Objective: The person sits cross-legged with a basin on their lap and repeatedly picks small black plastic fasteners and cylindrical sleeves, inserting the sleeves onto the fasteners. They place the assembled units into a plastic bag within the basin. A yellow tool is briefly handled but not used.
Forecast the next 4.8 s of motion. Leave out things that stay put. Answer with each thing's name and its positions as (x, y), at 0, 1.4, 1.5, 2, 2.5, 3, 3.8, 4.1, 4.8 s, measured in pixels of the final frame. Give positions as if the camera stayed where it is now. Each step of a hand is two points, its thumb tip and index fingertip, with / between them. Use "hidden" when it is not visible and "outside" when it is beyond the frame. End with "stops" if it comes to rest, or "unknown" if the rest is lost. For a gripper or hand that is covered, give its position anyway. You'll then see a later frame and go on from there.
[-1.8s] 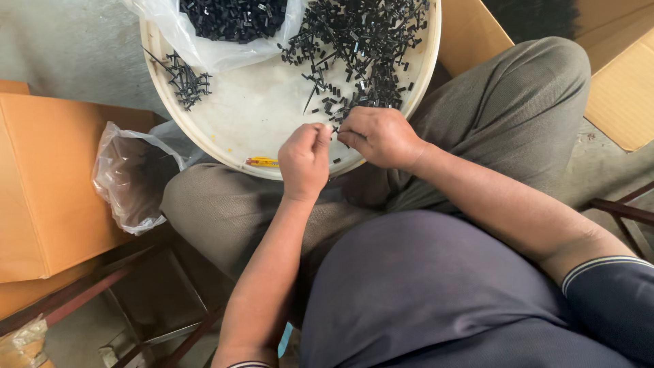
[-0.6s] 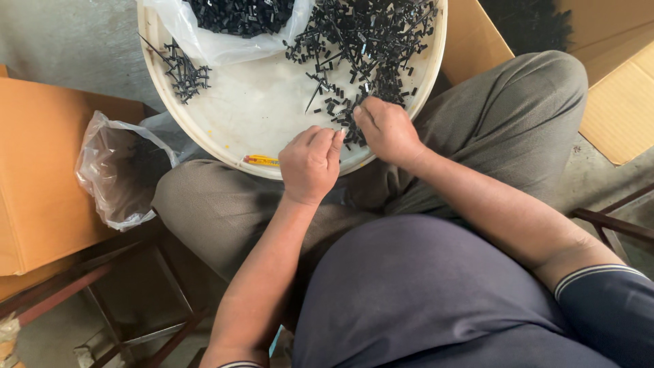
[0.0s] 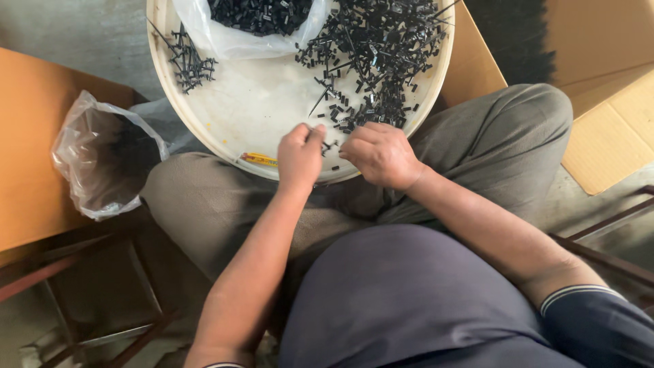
bunch of black plastic stems: (323, 145) (347, 133) (348, 129) (339, 135) (332, 140) (323, 132) (330, 131) (328, 142) (297, 123)
left hand: (320, 126)/(313, 146) (353, 136)/(349, 126) (350, 126)/(346, 123) (346, 132)/(341, 130) (334, 124)/(330, 139) (334, 120)/(327, 137) (339, 121)/(330, 130) (331, 123)/(328, 141) (276, 103)/(292, 98)
right hand: (344, 157)/(347, 154) (363, 125)/(360, 123) (361, 129)/(357, 121) (369, 111)/(377, 118) (350, 141)/(358, 137) (353, 140)/(355, 119) (358, 125)/(371, 129) (343, 149)/(353, 147) (335, 92)/(336, 87)

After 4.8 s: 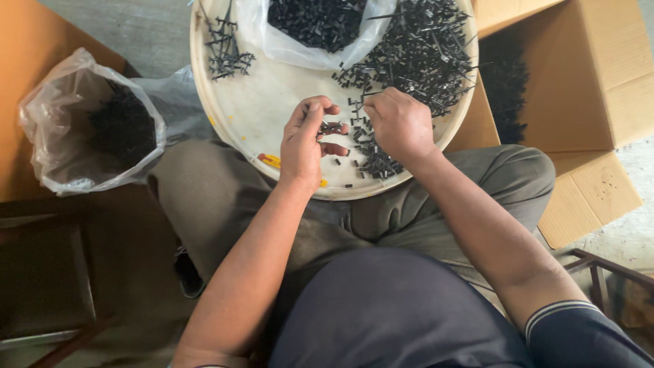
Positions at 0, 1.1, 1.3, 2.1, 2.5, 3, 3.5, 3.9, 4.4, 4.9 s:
bunch of black plastic stems: (329, 129) (344, 139) (349, 139) (355, 152) (335, 141) (347, 142) (361, 155) (357, 157) (320, 125) (319, 121)
left hand: (315, 104)/(329, 104) (356, 142)/(351, 133) (358, 132)/(352, 134) (371, 137)/(365, 136) (342, 120)/(340, 134) (365, 134)/(355, 144) (376, 138)/(364, 144) (364, 143)/(352, 147) (316, 107)/(324, 106) (335, 110)/(339, 102)
right hand: (366, 108)/(368, 103) (361, 134)/(363, 127) (378, 126)/(378, 115) (392, 140)/(393, 136) (377, 155)/(382, 147) (377, 154)/(380, 142) (385, 138)/(392, 144) (366, 158)/(371, 157) (388, 133)/(392, 119) (362, 114)/(369, 86)

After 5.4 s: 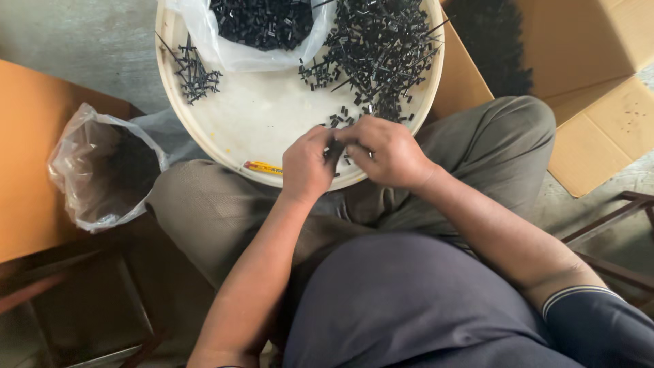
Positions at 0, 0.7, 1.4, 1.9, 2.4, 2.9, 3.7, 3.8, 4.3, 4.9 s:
bunch of black plastic stems: (331, 150) (331, 153) (295, 152) (306, 148) (320, 143) (328, 146) (314, 140) (318, 138) (339, 146) (341, 152)
left hand: (339, 143)/(339, 135) (337, 164)/(336, 146) (321, 144)/(316, 139) unknown
right hand: (354, 152)/(346, 139) (371, 127)/(369, 121) (345, 143)/(349, 143) (342, 137)/(332, 135) (362, 136)/(354, 137) (361, 140)/(360, 133) (358, 151)/(357, 141) (363, 147)/(359, 135) (362, 131)/(371, 136) (356, 146)/(353, 136)

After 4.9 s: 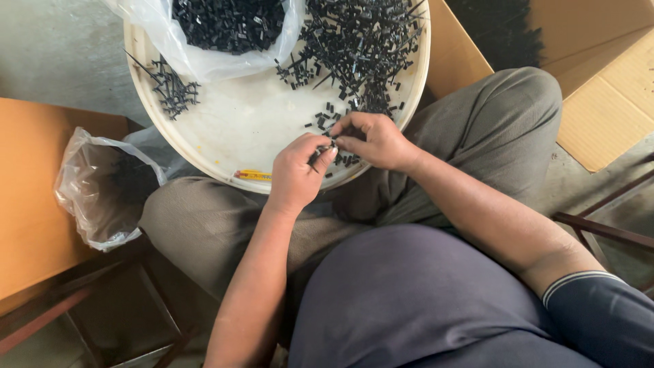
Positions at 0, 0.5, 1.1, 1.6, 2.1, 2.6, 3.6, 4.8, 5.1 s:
bunch of black plastic stems: (321, 153) (321, 158) (345, 155) (300, 123) (195, 84) hidden hidden hidden hidden
bunch of black plastic stems: hidden hidden hidden hidden hidden hidden (320, 134) (318, 147) (318, 151)
left hand: (333, 150)/(327, 145) (336, 150)/(329, 149) (346, 151)/(340, 150) (299, 118)/(302, 128) (216, 92)/(185, 85) (323, 102)/(308, 66) (320, 151)/(311, 127) (328, 145)/(328, 144) (333, 148)/(328, 147)
right hand: (340, 143)/(336, 133) (342, 153)/(343, 143) (355, 162)/(358, 153) (365, 152)/(369, 146) (374, 139)/(377, 131) (370, 146)/(372, 134) (336, 138)/(336, 120) (337, 156)/(334, 145) (345, 140)/(351, 138)

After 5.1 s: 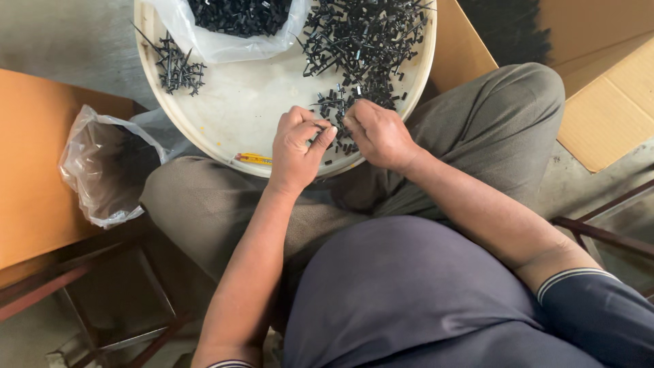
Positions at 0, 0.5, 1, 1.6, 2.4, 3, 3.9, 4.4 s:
bunch of black plastic stems: (320, 132) (318, 128) (313, 134) (306, 129) (314, 132) (310, 127) (304, 119) hidden
left hand: (335, 130)/(330, 129) (325, 124)/(319, 126) (318, 122)/(316, 136) (317, 119)/(308, 138) (325, 123)/(315, 135) (322, 126)/(316, 141) (317, 121)/(315, 113) (334, 135)/(329, 137)
right hand: (348, 123)/(353, 122) (348, 130)/(348, 121) (336, 143)/(341, 137) (340, 133)/(338, 122) (347, 125)/(347, 119) (337, 146)/(343, 145) (356, 113)/(358, 106) (346, 134)/(346, 127)

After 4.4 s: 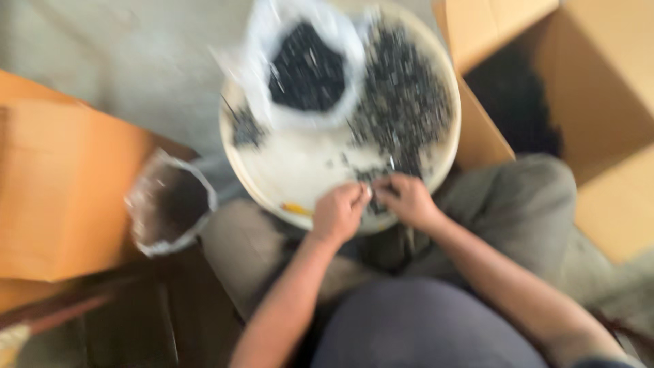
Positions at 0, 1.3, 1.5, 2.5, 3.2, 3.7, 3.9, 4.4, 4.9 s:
bunch of black plastic stems: hidden hidden (336, 183) hidden (334, 185) (332, 176) (352, 190) (345, 182) (362, 193)
left hand: (371, 192)/(365, 194) (350, 187)/(347, 195) (342, 174)/(342, 186) (368, 182)/(359, 188) (328, 163)/(335, 168) (351, 168)/(350, 174) (364, 187)/(354, 179) (356, 180)/(352, 180) (371, 189)/(367, 187)
right hand: (379, 194)/(379, 188) (380, 207)/(373, 203) (373, 192)/(374, 182) (378, 189)/(380, 184) (388, 174)/(390, 164) (382, 206)/(369, 199) (376, 213)/(366, 207) (380, 190)/(374, 180) (382, 181)/(388, 182)

